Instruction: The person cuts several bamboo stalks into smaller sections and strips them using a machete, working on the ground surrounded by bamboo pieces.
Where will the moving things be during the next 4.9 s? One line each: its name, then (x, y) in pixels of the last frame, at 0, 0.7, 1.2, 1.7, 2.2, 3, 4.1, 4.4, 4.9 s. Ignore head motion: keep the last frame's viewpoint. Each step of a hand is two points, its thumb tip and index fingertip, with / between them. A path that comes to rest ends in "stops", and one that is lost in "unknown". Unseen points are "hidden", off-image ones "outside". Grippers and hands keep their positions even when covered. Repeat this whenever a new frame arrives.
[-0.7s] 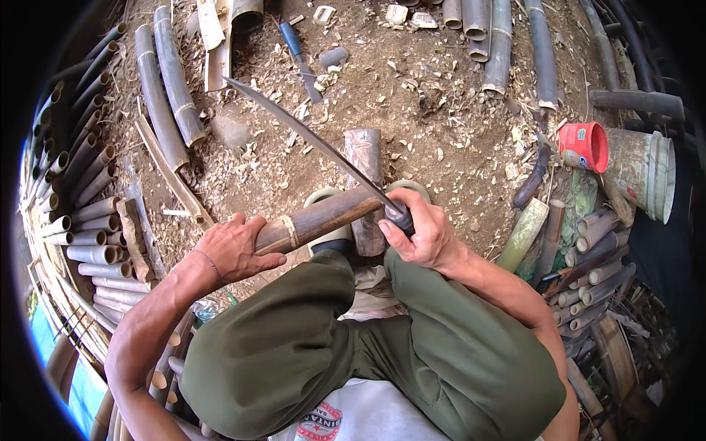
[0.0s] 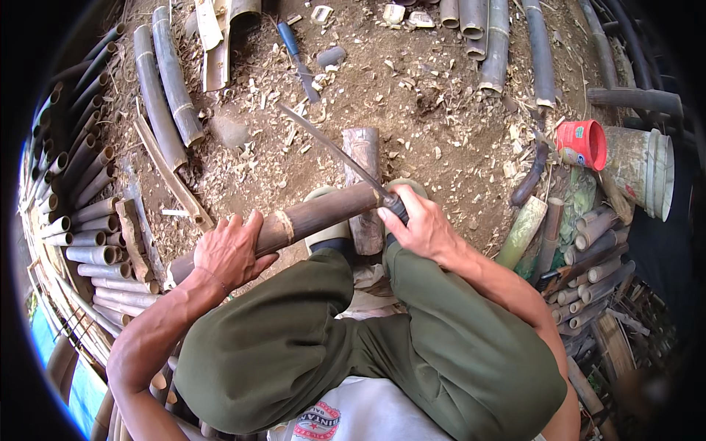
machete: (347, 163) (352, 170) (369, 174) (362, 159) (350, 155) (350, 158) (371, 181) (348, 136) (342, 131)
left hand: (272, 259)/(252, 222) (270, 262)/(248, 229) (260, 257)/(246, 223) (261, 267)/(248, 224) (259, 267)/(247, 233) (247, 266)/(247, 221) (250, 264)/(228, 235) (247, 264)/(227, 235) (247, 267)/(236, 229)

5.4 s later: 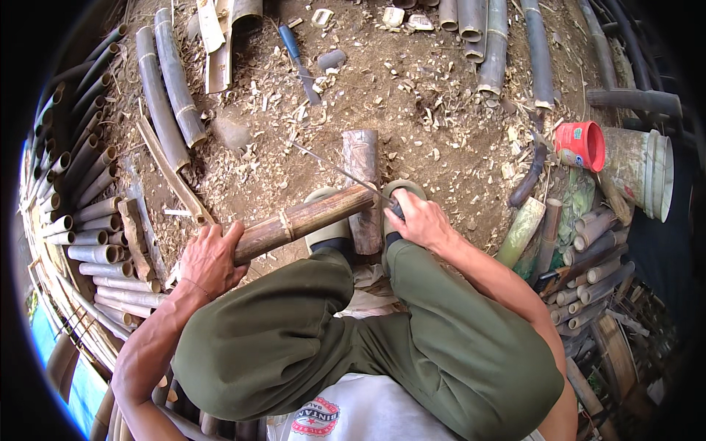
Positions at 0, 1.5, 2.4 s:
machete: (351, 178) (440, 151) (444, 150)
brown bamboo section: (280, 229) (507, 22) (490, 9)
left hand: (241, 269)/(235, 232) (337, 180)/(370, 169) (314, 135)/(338, 113)
right hand: (388, 214)/(396, 196) (480, 88)/(511, 76) (464, 204)/(476, 186)

